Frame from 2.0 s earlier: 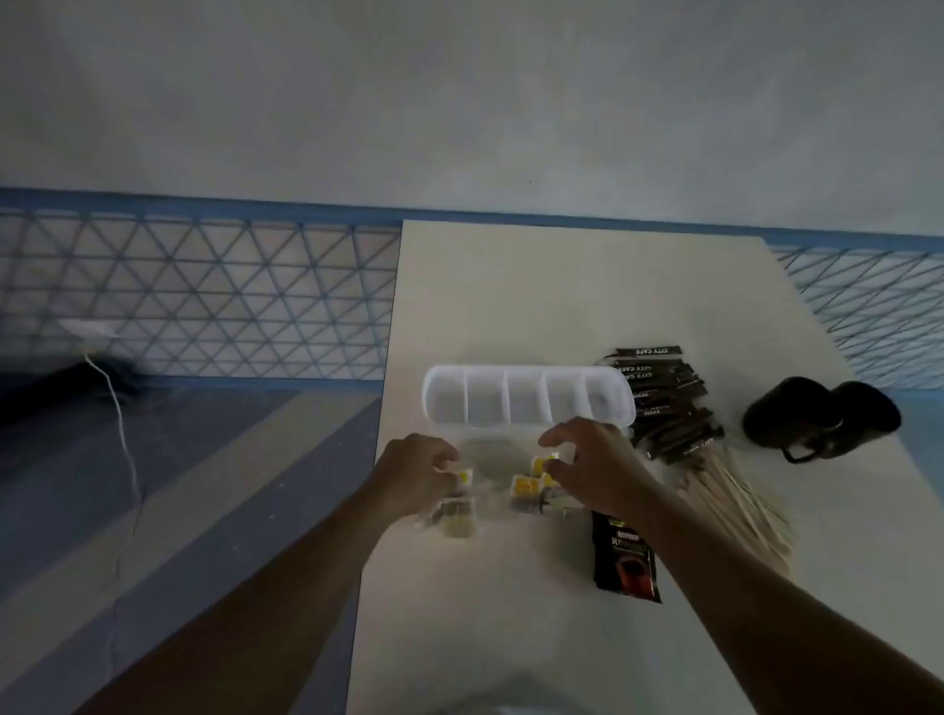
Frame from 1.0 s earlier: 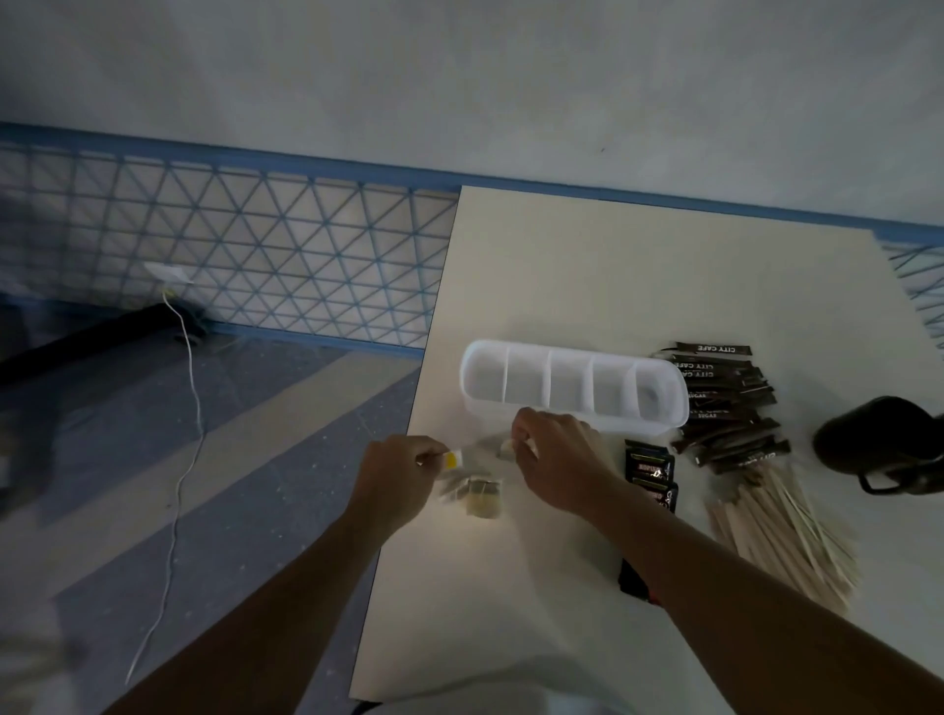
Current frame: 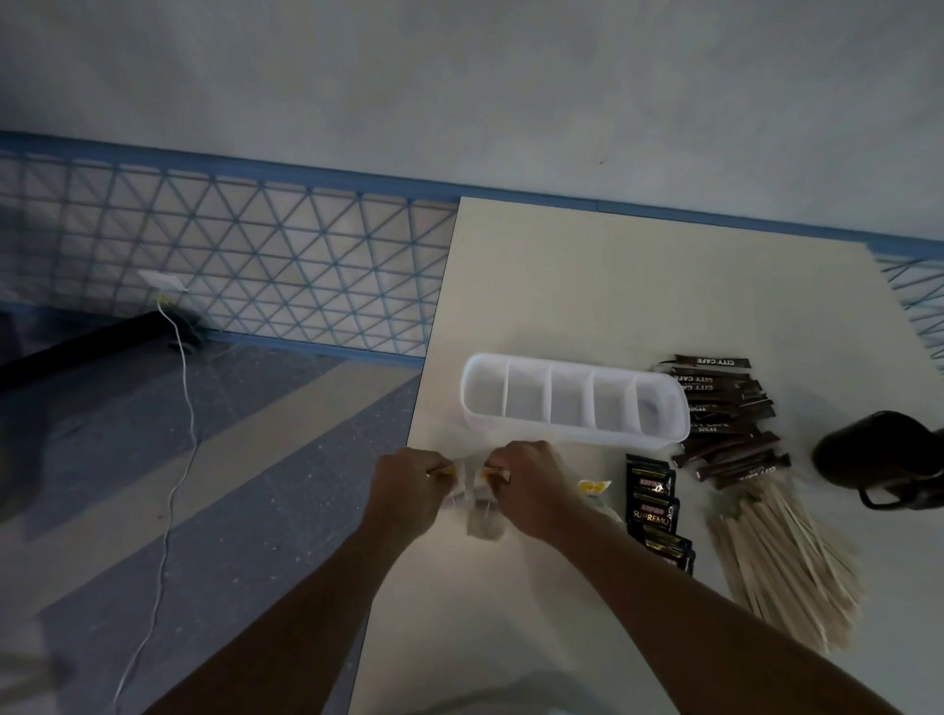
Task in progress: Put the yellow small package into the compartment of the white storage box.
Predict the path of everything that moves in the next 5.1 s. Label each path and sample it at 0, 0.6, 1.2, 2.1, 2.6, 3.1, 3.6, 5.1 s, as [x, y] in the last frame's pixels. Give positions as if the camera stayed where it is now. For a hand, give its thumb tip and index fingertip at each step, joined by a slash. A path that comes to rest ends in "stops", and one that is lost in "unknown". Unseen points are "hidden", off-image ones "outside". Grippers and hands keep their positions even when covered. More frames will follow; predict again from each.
yellow-labelled small packet: [450, 478] [483, 373] [492, 392] [490, 381] stops
yellow-labelled small packet: [488, 479] [530, 382] [517, 398] [526, 391] stops
yellow-labelled small packet: [485, 520] [485, 520] [485, 520] [485, 520] [485, 520] [485, 520] [486, 508] [525, 503]
yellow-labelled small packet: [537, 481] [537, 481] [537, 481] [537, 481] [537, 481] hidden hidden [600, 542]
left hand: [451, 471]/[453, 477] [489, 364]/[491, 362] [486, 376]/[497, 367] [489, 374]/[496, 355] [493, 442]/[493, 430] [495, 541]/[487, 476] [497, 503]/[493, 495] [525, 500]/[524, 496]
right hand: [497, 478]/[489, 477] [539, 374]/[532, 372] [533, 387]/[521, 374] [546, 380]/[534, 366] [527, 459]/[512, 445] [515, 490]/[506, 458] [510, 490]/[506, 479] [592, 546]/[588, 538]

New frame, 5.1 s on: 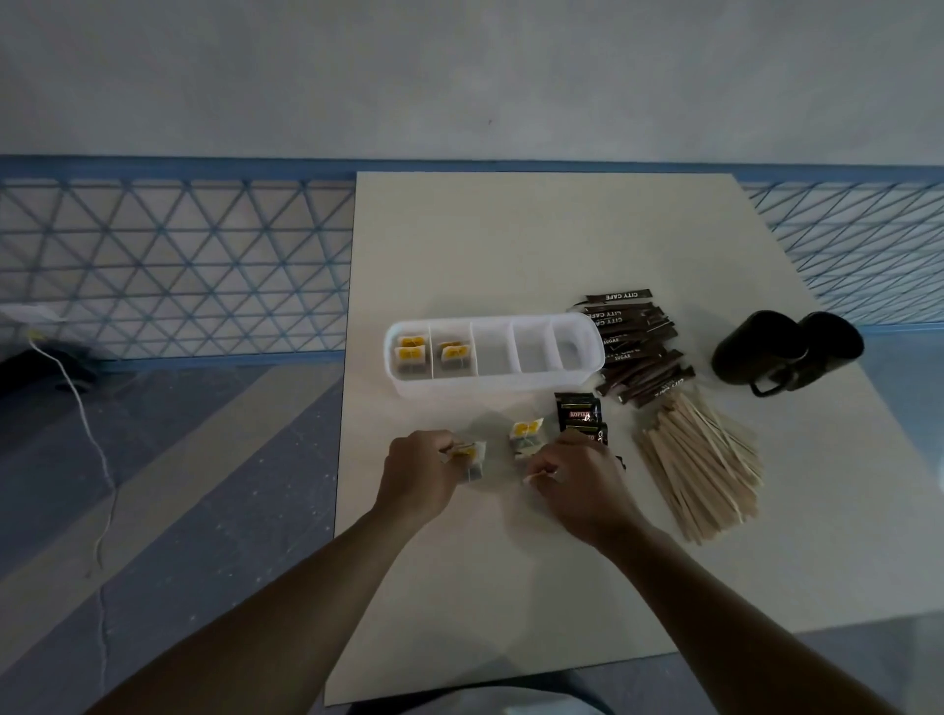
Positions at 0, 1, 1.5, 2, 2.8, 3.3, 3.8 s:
yellow-labelled small packet: [468, 457] [469, 456] [458, 435] [406, 340] [418, 366] [422, 361] hidden
yellow-labelled small packet: [540, 475] [532, 455] [503, 444] [467, 337] [449, 360] [450, 354] [453, 352]
left hand: [465, 452]/[465, 450] [467, 450]/[466, 444] [464, 425]/[458, 423] [416, 335]/[407, 336] [412, 358]/[415, 349] [419, 352]/[418, 337] [434, 357]/[430, 337]
right hand: [533, 480]/[529, 474] [533, 460]/[527, 438] [499, 435]/[500, 436] [470, 332]/[470, 333] [464, 357]/[453, 354] [469, 354]/[455, 350] [482, 349]/[472, 342]

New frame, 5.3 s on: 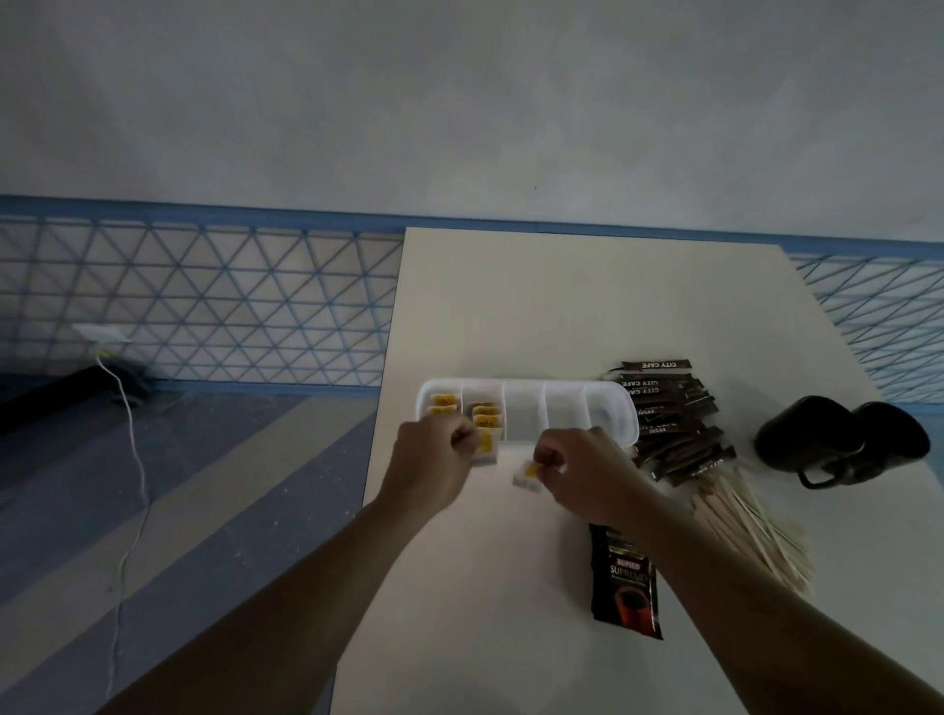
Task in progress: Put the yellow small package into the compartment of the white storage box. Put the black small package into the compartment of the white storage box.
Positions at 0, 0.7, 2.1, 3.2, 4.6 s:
yellow-labelled small packet: [484, 445] [449, 407] [435, 419] [443, 428] [443, 428]
yellow-labelled small packet: [531, 473] [485, 429] hidden [486, 433] [486, 433]
left hand: [474, 434]/[476, 443] [440, 396]/[444, 402] [431, 391]/[438, 390] [435, 381]/[444, 378] [625, 615]/[601, 541]
right hand: [541, 464]/[535, 465] [496, 424]/[491, 422] [443, 419]/[438, 412] [501, 380]/[493, 375] [625, 590]/[642, 518]

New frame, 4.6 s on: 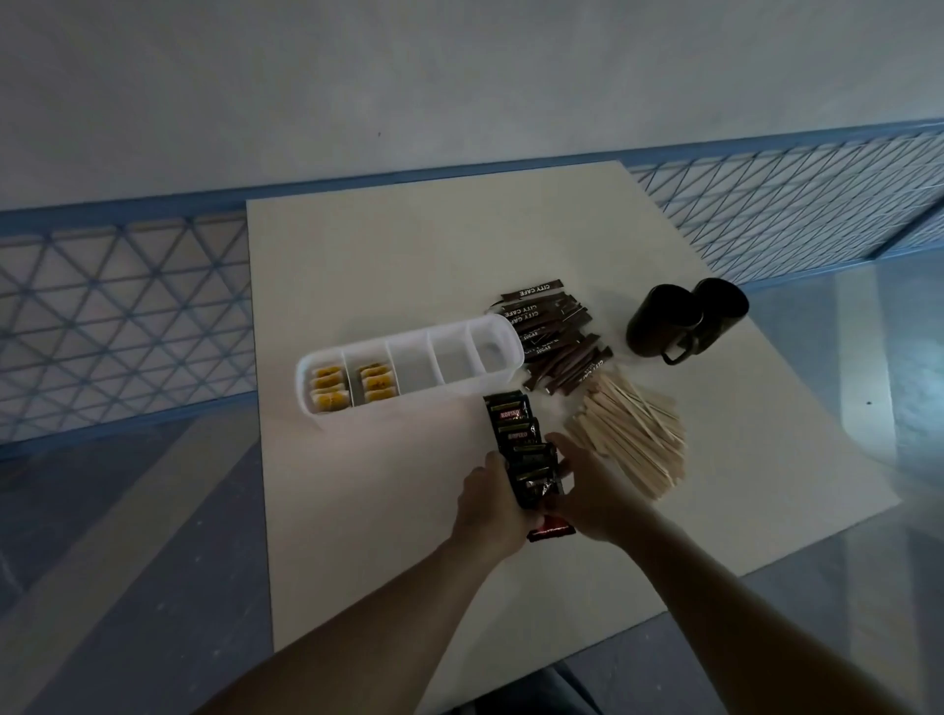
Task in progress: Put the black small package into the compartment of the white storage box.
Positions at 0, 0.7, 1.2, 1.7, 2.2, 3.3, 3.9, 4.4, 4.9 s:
bunch of black coffee sachets: [540, 494] [533, 481] [531, 455] [535, 455] [483, 403] [417, 343] [409, 357] stops
left hand: [542, 518]/[511, 462] [528, 493]/[514, 456] [529, 486]/[516, 454] [528, 465]/[523, 453] [461, 409]/[473, 401] [414, 352]/[400, 345] [415, 375]/[375, 336] [413, 374]/[375, 332] [415, 399]/[371, 331]
right hand: [539, 497]/[542, 430] [531, 490]/[524, 443] [525, 500]/[525, 470] [524, 472]/[516, 436] [506, 393]/[495, 358] [437, 330]/[406, 317] [419, 346]/[397, 333] [420, 359]/[403, 335] [407, 371]/[388, 313]

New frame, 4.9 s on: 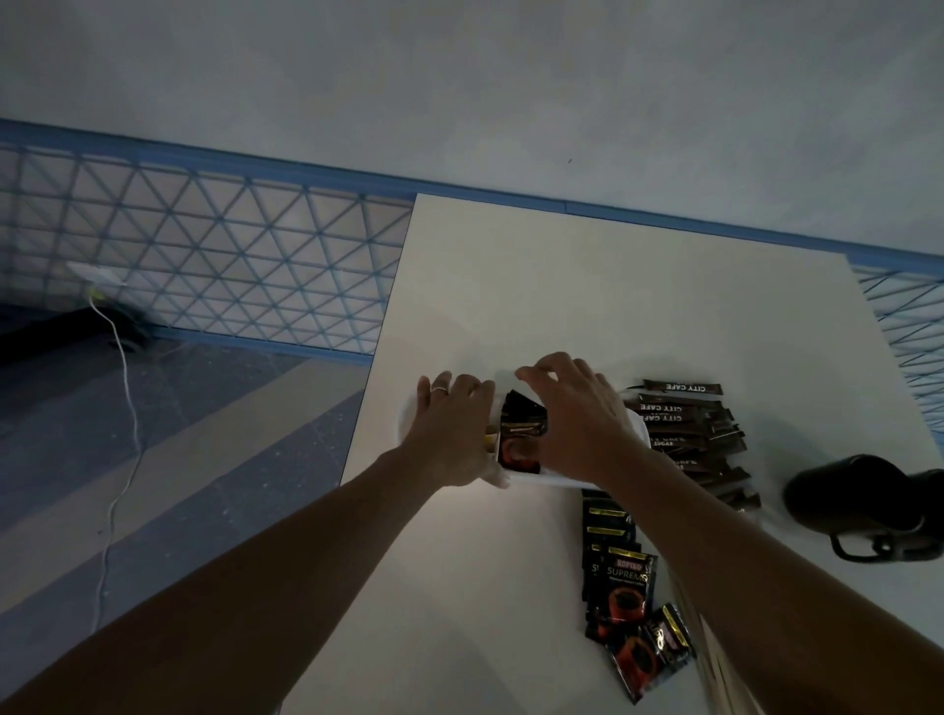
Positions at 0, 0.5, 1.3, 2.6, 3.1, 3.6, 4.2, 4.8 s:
bunch of black coffee sachets: [521, 432] [514, 427] [520, 422] [516, 411] stops
bunch of black coffee sachets: [636, 619] [636, 619] [636, 619] [624, 607] [616, 602] [608, 588] [605, 583] [602, 544]
left hand: [512, 478]/[492, 381] [515, 477]/[495, 391] [514, 479]/[494, 389] [632, 614]/[594, 550] [618, 604]/[592, 563] [600, 581]/[611, 585] [604, 582]/[618, 576] [597, 570]/[597, 560]
right hand: [514, 443]/[517, 371] [506, 449]/[516, 397] [521, 417]/[516, 383] [644, 652]/[664, 562] [630, 621]/[644, 559] [622, 595]/[625, 529] [612, 594]/[613, 566] [621, 570]/[630, 534]

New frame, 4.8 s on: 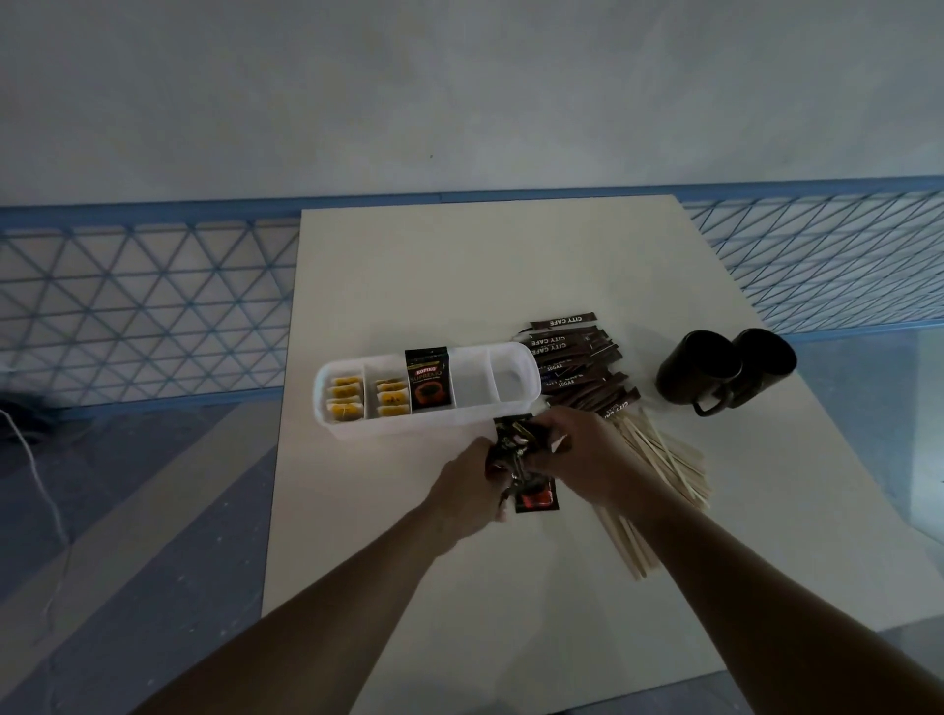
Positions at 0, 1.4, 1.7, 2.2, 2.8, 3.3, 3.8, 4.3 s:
bunch of black coffee sachets: [518, 457] [494, 430] [485, 412] [448, 367] [428, 381] [430, 388] stops
left hand: [508, 468]/[508, 462] [474, 432]/[494, 446] [467, 424]/[485, 425] [428, 378]/[408, 349] [417, 415]/[382, 351] stops
right hand: [527, 462]/[529, 433] [513, 419]/[506, 435] [496, 427]/[499, 433] [460, 376]/[462, 376] [451, 380]/[441, 382] [437, 385]/[443, 362] [442, 368]/[430, 364] [455, 362]/[449, 349]

